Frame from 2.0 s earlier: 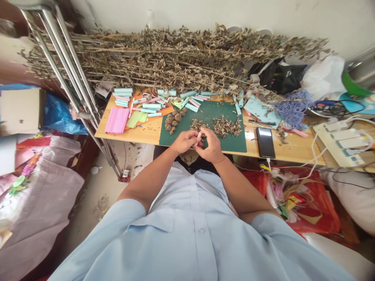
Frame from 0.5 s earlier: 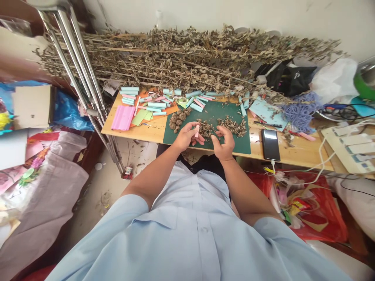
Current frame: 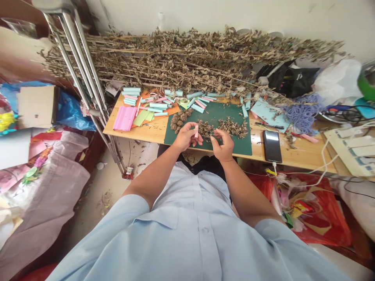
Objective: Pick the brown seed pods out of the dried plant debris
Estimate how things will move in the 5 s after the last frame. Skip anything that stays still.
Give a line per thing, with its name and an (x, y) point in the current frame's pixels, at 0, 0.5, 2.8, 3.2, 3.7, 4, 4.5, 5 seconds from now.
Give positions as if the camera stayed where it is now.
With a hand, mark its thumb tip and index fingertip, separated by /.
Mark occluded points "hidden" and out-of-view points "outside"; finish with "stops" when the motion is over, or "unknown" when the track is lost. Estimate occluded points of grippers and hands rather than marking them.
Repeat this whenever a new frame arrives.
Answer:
small pink paper tube: (196, 131) (205, 135) hidden (129, 99) stops
thin dark stick: hidden (215, 135) (214, 140) (214, 140) (220, 139) (242, 127) (236, 119) (218, 131)
left hand: (200, 127)/(198, 126) (206, 138)/(205, 135) (121, 100)/(126, 98) (165, 117)/(168, 119) (205, 137)/(206, 138) (205, 137)/(207, 138) (205, 137)/(207, 139) (205, 135)/(206, 135)
right hand: (213, 138)/(216, 130) (213, 138)/(215, 130) (211, 140)/(211, 135) (211, 140)/(211, 136) (218, 138)/(215, 134) (241, 127)/(239, 125) (237, 120)/(234, 117) (215, 131)/(215, 127)

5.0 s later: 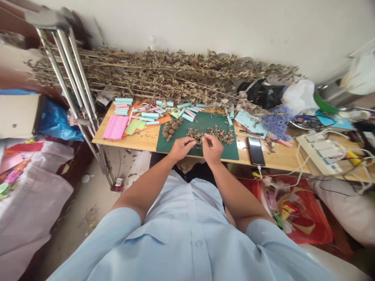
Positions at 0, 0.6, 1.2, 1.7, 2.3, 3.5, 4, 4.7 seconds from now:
thin dark stick: (207, 139) (198, 141) (199, 140) (203, 135) (199, 140) stops
left hand: (195, 142)/(196, 143) (193, 142)/(194, 145) (193, 142)/(193, 145) (193, 141)/(192, 144) (192, 139)/(192, 143) (193, 138)/(191, 143) (191, 135)/(190, 141) (193, 139)/(192, 143)
right hand: (205, 138)/(204, 135) (196, 142)/(196, 135) (197, 142)/(198, 130) (200, 135)/(200, 128) (196, 140)/(196, 133) (195, 142)/(195, 136) stops

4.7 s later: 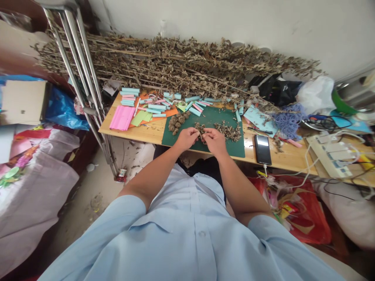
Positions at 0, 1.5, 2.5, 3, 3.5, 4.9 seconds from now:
right hand: (203, 135)/(202, 130) (201, 134)/(201, 128) (206, 130)/(207, 124) (202, 133)/(202, 124) (204, 133)/(204, 124) (201, 137)/(203, 130)

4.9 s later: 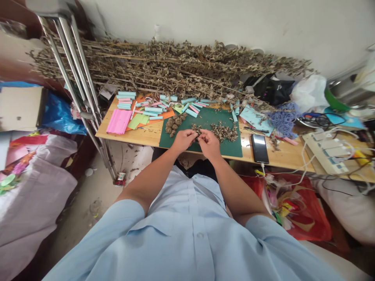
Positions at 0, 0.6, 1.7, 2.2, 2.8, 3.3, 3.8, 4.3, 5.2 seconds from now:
thin dark stick: (202, 137) (204, 155) (222, 131) (206, 136) (207, 135) (204, 137) (203, 136) (202, 136) (205, 134)
left hand: (198, 134)/(196, 139) (194, 132)/(193, 137) (199, 137)/(200, 135) (200, 137)/(198, 143) (199, 137)/(197, 143) (198, 135)/(196, 142) (198, 136)/(197, 141) (197, 136)/(198, 140) (198, 133)/(198, 129)
right hand: (198, 138)/(200, 131) (203, 156)/(201, 153) (220, 130)/(222, 125) (202, 135)/(203, 130) (203, 134)/(205, 130) (201, 138)/(204, 128) (200, 136)/(202, 128) stops

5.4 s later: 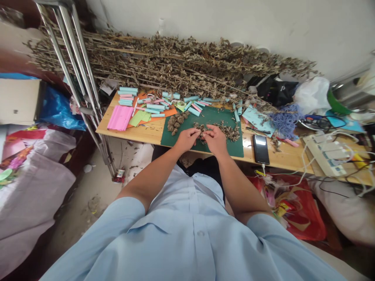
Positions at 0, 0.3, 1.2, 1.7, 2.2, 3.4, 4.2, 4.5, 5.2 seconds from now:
thin dark stick: (206, 133) (204, 135) (208, 134) (204, 134) (208, 132) (204, 134) (206, 135) (204, 135) (201, 139)
right hand: (203, 134)/(206, 126) (203, 135)/(204, 126) (204, 134)/(206, 126) (201, 133)/(203, 126) (204, 132)/(206, 125) (201, 135)/(203, 125) (202, 134)/(206, 127) (201, 135)/(204, 128) (201, 144)/(200, 139)

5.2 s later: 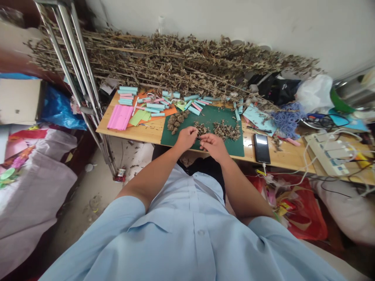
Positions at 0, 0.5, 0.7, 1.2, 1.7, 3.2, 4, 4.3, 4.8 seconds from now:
thin dark stick: (201, 138) (207, 150) (209, 144) (206, 137) (200, 136) (204, 134) stops
small brown dried plant clump: (196, 132) (197, 131) (196, 131) (188, 130) (188, 130) (195, 131) hidden hidden hidden
left hand: (198, 131)/(198, 134) (199, 130)/(198, 135) (198, 132)/(198, 134) (187, 123)/(188, 129) (188, 123)/(189, 129) (196, 133)/(196, 133) (188, 131)/(191, 129) (188, 129)/(189, 126) (188, 131)/(188, 130)
right hand: (201, 143)/(200, 138) (207, 151)/(204, 150) (210, 146)/(206, 144) (207, 139)/(204, 135) (202, 137)/(198, 132) (206, 136)/(202, 131) stops

